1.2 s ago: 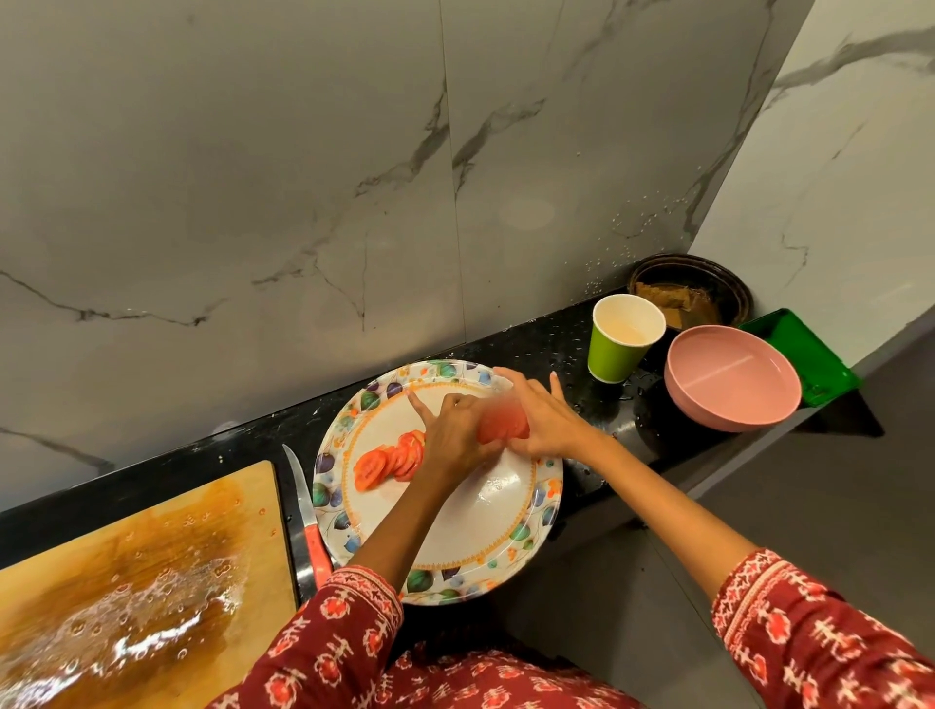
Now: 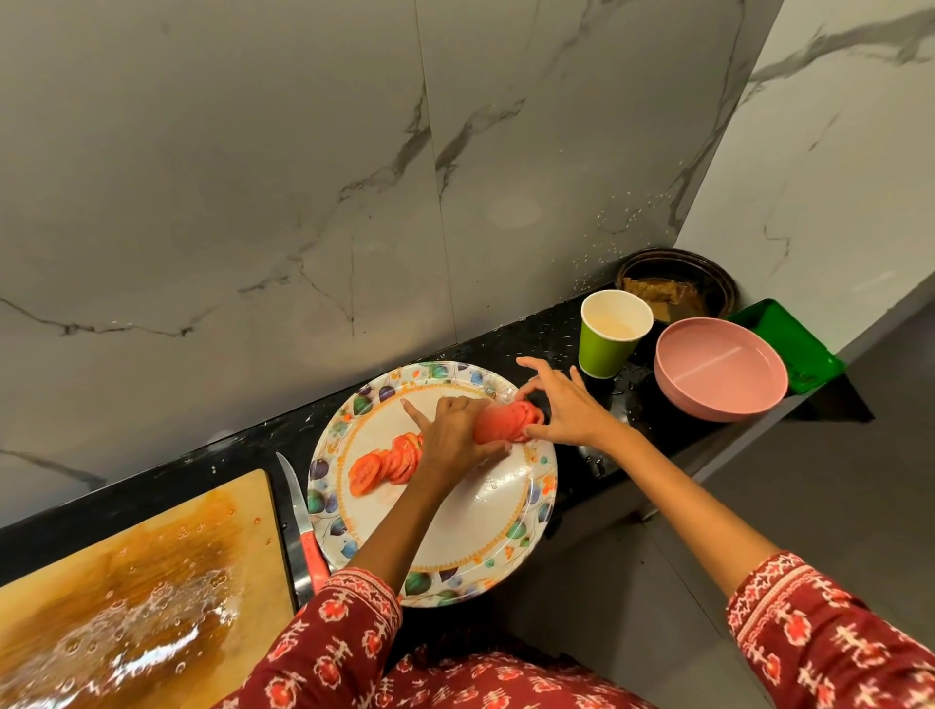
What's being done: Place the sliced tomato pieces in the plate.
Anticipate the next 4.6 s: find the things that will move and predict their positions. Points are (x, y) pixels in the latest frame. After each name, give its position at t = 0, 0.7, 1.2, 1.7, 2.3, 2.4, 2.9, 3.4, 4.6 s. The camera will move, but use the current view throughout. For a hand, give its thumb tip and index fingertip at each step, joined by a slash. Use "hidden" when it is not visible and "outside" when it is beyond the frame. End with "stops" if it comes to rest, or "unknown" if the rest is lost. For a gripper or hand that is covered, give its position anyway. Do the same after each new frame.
row of red tomato slices: (503, 422) (508, 418) (512, 417) (511, 416) (508, 414) (508, 413) (507, 415) (510, 416) (445, 442)
left hand: (510, 439)/(488, 399) (519, 432)/(500, 394) (524, 428)/(507, 397) (529, 425)/(511, 393) (523, 418)/(504, 400) (521, 418)/(504, 399) (524, 408)/(503, 402) (521, 432)/(506, 396) (357, 470)/(353, 457)
right hand: (522, 429)/(518, 358) (524, 430)/(523, 366) (526, 424)/(528, 366) (525, 419)/(523, 367) (515, 422)/(516, 363) (515, 421)/(517, 362) (517, 416)/(519, 364) (522, 430)/(525, 366) (520, 427)/(521, 378)

